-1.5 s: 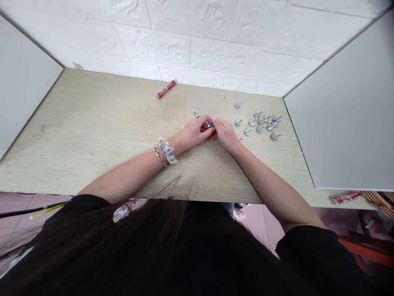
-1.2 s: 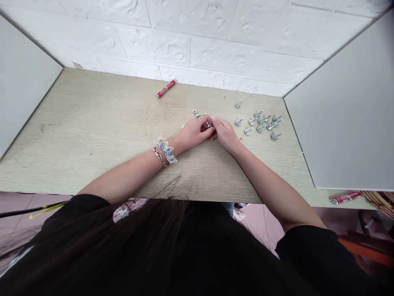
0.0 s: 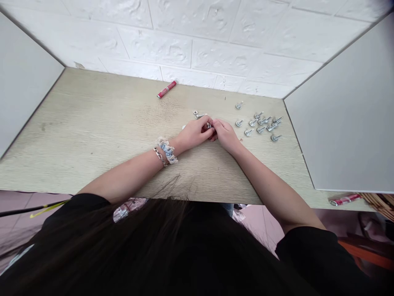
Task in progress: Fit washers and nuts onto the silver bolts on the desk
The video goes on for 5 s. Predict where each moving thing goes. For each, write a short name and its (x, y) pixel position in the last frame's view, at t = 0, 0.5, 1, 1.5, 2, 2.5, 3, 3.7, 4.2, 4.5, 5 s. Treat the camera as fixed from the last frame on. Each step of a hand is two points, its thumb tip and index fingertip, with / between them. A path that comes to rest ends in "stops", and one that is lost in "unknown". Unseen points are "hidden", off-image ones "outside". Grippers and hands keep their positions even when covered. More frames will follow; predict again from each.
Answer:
left hand: (213, 129)/(211, 130) (212, 130)/(212, 128) (212, 131)/(213, 125) (212, 130)/(212, 125) (211, 128)/(212, 123) stops
right hand: (210, 117)/(209, 129) (209, 118)/(209, 130) (208, 121)/(207, 129) (208, 119)/(208, 129) (211, 114)/(208, 128) (212, 112)/(211, 127) (220, 108)/(214, 124) (222, 107)/(212, 122) (215, 109)/(212, 125) (215, 110)/(214, 117) (218, 107)/(211, 128)

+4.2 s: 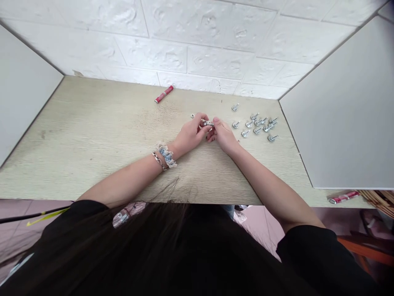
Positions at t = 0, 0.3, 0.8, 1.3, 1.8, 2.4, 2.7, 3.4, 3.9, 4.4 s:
silver bolt: (207, 123) (209, 123) (210, 126) (207, 123) (209, 125) (210, 124) (210, 125) (201, 117) (203, 118) (207, 125)
small silver nut: (215, 124) (213, 123) hidden hidden hidden (216, 124) (214, 124) (210, 124) (215, 137) (220, 151)
left hand: (210, 128)/(209, 123) (209, 127)/(208, 123) (211, 131)/(210, 125) (209, 127)/(208, 123) (211, 130)/(209, 124) (210, 129)/(209, 124) (211, 131)/(210, 125) (205, 118)/(201, 115) (206, 120)/(202, 117) (210, 130)/(209, 125)
right hand: (212, 112)/(210, 127) (212, 114)/(211, 120) (215, 110)/(209, 130) (207, 117)/(210, 124) (214, 111)/(215, 134) (212, 113)/(211, 129) (216, 109)/(215, 133) (208, 121)/(211, 124) (205, 130)/(202, 133) (211, 119)/(213, 131)

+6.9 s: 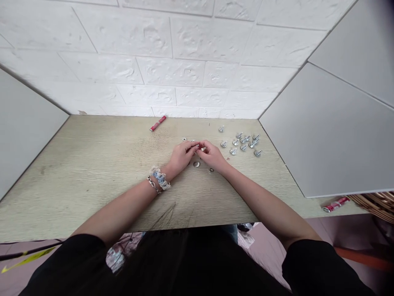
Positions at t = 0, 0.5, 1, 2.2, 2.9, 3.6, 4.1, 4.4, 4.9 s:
left hand: (196, 147)/(202, 144) (195, 150)/(204, 144) (196, 151)/(203, 144) (195, 152)/(201, 152) (195, 152)/(200, 153) (197, 153)/(202, 153) stops
right hand: (196, 150)/(195, 148) (197, 149)/(197, 150) (203, 145)/(202, 146) (199, 150)/(199, 154) (200, 152)/(199, 156) (204, 148)/(203, 147) (204, 146)/(203, 142) (203, 147)/(202, 139) (208, 143)/(208, 137)

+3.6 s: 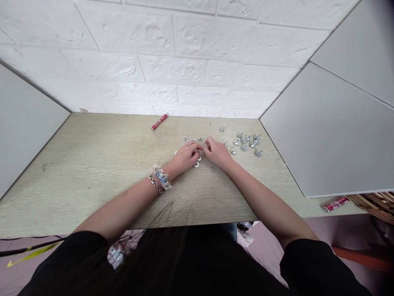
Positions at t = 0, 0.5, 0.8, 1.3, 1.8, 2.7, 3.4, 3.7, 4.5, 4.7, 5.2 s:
silver bolt with washer and nut: (225, 143) (225, 143) (225, 143) hidden hidden hidden hidden hidden (201, 145) (201, 148) (200, 150)
left hand: (197, 152)/(202, 152) (198, 153)/(203, 153) (198, 154)/(203, 154) (199, 154)/(203, 153) (198, 152)/(203, 153) (197, 152)/(204, 150) (205, 174)/(210, 177) (205, 162)/(209, 165) (197, 144)/(200, 146) (199, 142)/(201, 151) (199, 140)/(200, 152)
right hand: (205, 147)/(204, 146) (204, 145)/(203, 142) (204, 146)/(203, 138) (209, 142)/(209, 136) (208, 144)/(206, 140) (211, 146)/(203, 139) (208, 143)/(207, 147) (202, 144)/(201, 146) (203, 142)/(200, 144) (202, 144)/(198, 145) (201, 147)/(196, 146)

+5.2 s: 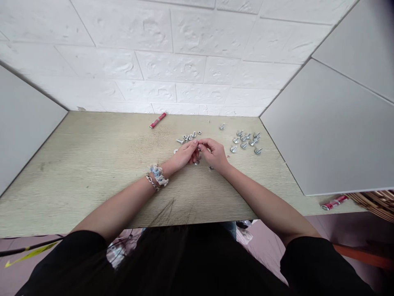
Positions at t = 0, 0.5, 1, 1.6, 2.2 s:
right hand: (200, 145)/(196, 145) (197, 146)/(199, 152) (194, 148)/(196, 156) (195, 148)/(197, 152) (197, 147)/(198, 151)

